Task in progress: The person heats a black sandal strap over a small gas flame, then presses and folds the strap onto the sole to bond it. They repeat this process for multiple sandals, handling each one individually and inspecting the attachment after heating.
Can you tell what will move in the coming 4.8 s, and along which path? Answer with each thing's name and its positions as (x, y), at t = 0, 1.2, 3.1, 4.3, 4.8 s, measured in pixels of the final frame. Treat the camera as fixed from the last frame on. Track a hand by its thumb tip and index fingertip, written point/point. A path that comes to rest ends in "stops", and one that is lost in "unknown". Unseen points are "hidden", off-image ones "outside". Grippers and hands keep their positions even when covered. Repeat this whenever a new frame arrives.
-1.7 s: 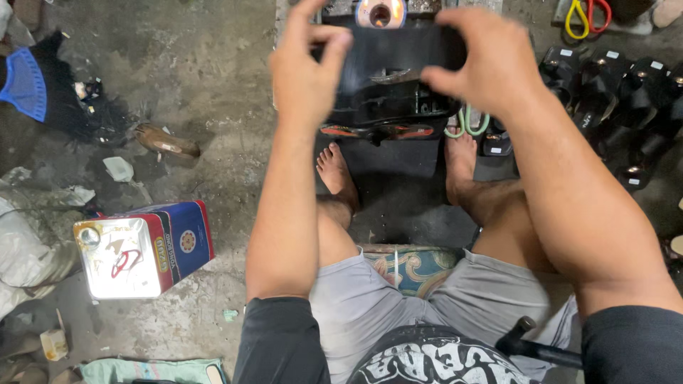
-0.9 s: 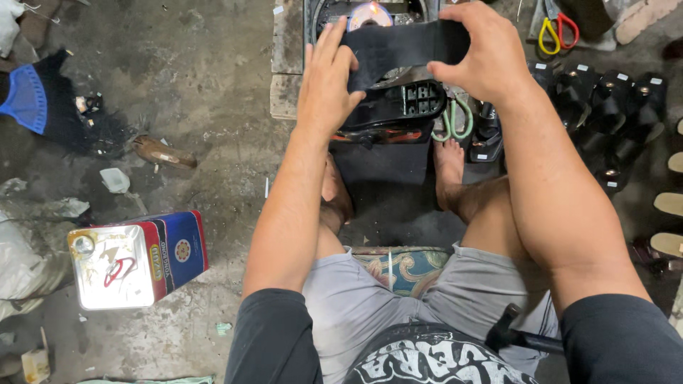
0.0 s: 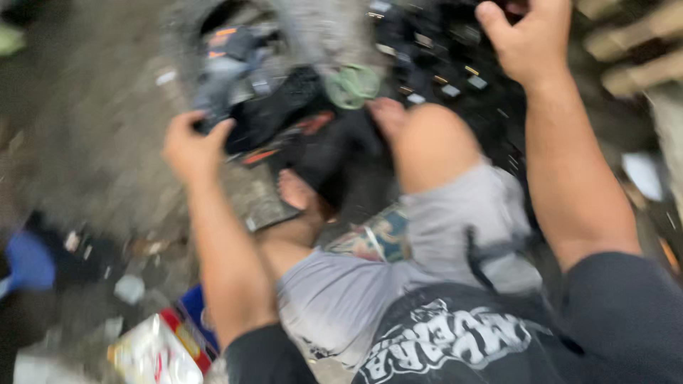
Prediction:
black rubber sandal sole: (224, 87) (454, 185) (454, 185) (454, 185) (522, 112)
black strapped sandal upper with tan underside: hidden (633, 72) (264, 16) (373, 172) (406, 243)
left hand: (228, 123)/(200, 116) (347, 178)/(335, 151) (352, 124)/(327, 103) (311, 161)/(291, 145) (371, 233)/(360, 204)
right hand: (488, 18)/outside (641, 78)/(654, 63) (283, 7)/outside (478, 194)/(467, 173) (578, 126)/(577, 123)

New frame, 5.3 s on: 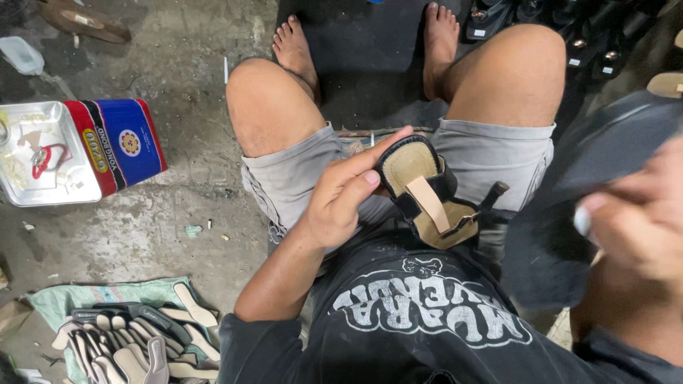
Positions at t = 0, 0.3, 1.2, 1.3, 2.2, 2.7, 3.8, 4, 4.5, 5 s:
black rubber sandal sole: (576, 192) (484, 243) (450, 228) (450, 229) (423, 242) (418, 227) (475, 204) (487, 192) (475, 219) (469, 221)
black strapped sandal upper with tan underside: (427, 194) (419, 191) (415, 169) (415, 168) (438, 177) (435, 179) (481, 147) (498, 140) (474, 206) (471, 200)
left hand: (373, 174)/(403, 132) (375, 175)/(406, 131) (384, 202)/(417, 153) (386, 201)/(418, 155) (424, 214)/(425, 162) (396, 183)/(388, 149) (457, 206)/(452, 174) (465, 204)/(457, 183) (466, 239)/(478, 190) (458, 233)/(466, 203)
right hand: (594, 188)/(599, 171) (492, 223)/(478, 179) (460, 212)/(463, 175) (460, 212)/(464, 176) (445, 220)/(442, 178) (441, 242)/(444, 173) (523, 168)/(535, 149) (526, 167)/(551, 146) (507, 218)/(512, 207) (499, 229)/(508, 211)

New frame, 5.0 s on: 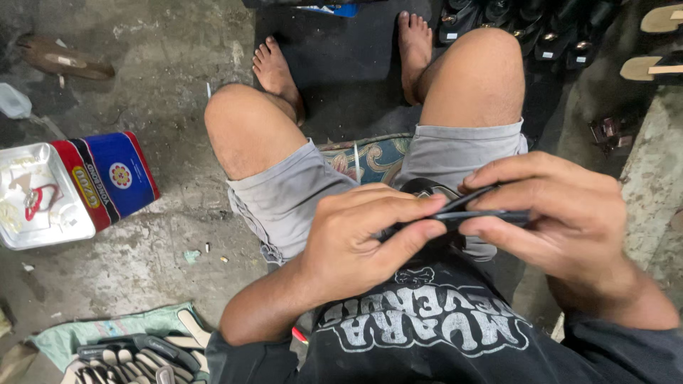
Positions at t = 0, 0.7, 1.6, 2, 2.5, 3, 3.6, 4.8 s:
black rubber sandal sole: (454, 219) (423, 214) (393, 147) (431, 133) (452, 147) (439, 149) (502, 178) (532, 252)
black strapped sandal upper with tan underside: (443, 198) (424, 191) (388, 175) (322, 146) (348, 162) (352, 152) (476, 183) hidden
left hand: (432, 233)/(436, 202) (421, 195)/(407, 180) (302, 112)/(285, 101) (449, 147)/(428, 129) (457, 159)/(450, 150) (457, 162)/(439, 149) (492, 188)/(487, 156) (509, 272)/(525, 239)
right hand: (475, 225)/(481, 207) (443, 201)/(449, 178) (469, 155)/(484, 120) (471, 146)/(487, 110) (455, 161)/(468, 139) (469, 170)/(470, 140) (501, 198)/(508, 164) (555, 309)/(569, 285)

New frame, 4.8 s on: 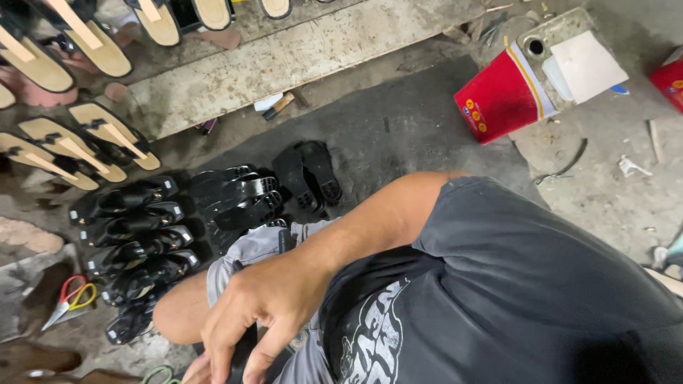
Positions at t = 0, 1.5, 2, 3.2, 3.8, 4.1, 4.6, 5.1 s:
black rubber sandal sole: (243, 354) hidden outside outside outside outside outside outside
left hand: (298, 319)/(263, 315) outside outside outside outside outside outside outside
right hand: (260, 380)/(232, 380) outside outside outside outside/(193, 382) (196, 382)/(192, 364) outside outside

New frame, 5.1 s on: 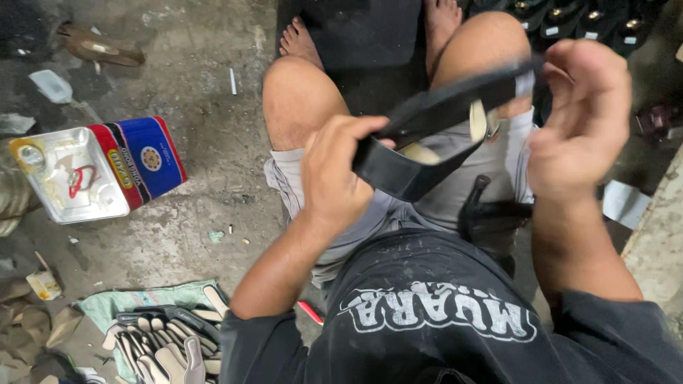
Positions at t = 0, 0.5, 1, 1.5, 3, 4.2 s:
black rubber sandal sole: (454, 105) (389, 162) (389, 161) (388, 174) outside (387, 205)
black strapped sandal upper with tan underside: (438, 144) (394, 135) (393, 136) (397, 158) outside (369, 213)
black-handled hammer: (496, 211) (496, 211) (496, 211) (496, 211) (496, 211) (491, 247)
left hand: (391, 144)/(382, 118) (394, 140)/(395, 121) (383, 140)/(386, 125) (359, 129)/(365, 108) outside (386, 237)/(373, 156)
right hand: (497, 146)/(538, 64) (432, 174)/(426, 143) (432, 159)/(442, 151) (446, 171)/(450, 158) outside (454, 249)/(452, 230)

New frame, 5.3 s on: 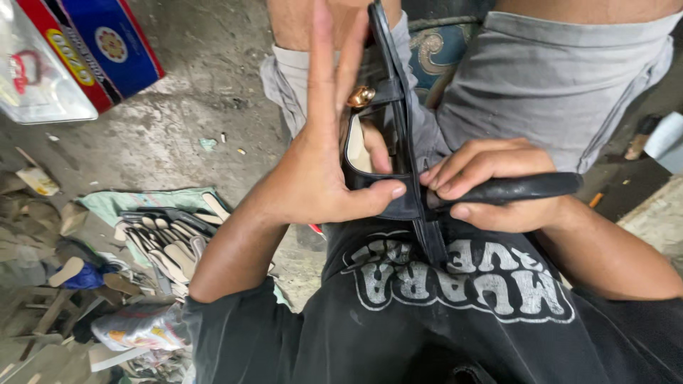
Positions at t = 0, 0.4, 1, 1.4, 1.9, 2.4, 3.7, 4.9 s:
black rubber sandal sole: (411, 139) (405, 137) (396, 145) (406, 153) (408, 152) (421, 180) (453, 112) (524, 144)
black strapped sandal upper with tan underside: (382, 144) (374, 141) (365, 144) (381, 148) (378, 152) (385, 195) (422, 133) (479, 150)
black-handled hammer: (504, 189) (502, 179) (477, 172) (495, 183) (505, 182) (553, 181) (595, 137) outside
left hand: (401, 178)/(306, 24) (388, 184)/(367, 30) (389, 196)/(357, 27) (406, 207)/(369, 34) (406, 171)/(366, 9) (404, 182)/(385, 60) (453, 149)/(447, 69) (502, 207)/(544, 57)
right hand: (452, 204)/(450, 190) (450, 204)/(444, 188) (433, 195)/(429, 179) (437, 205)/(430, 190) (443, 182)/(440, 166) (470, 188)/(469, 163) (502, 157)/(496, 141) (555, 209)/(574, 192)

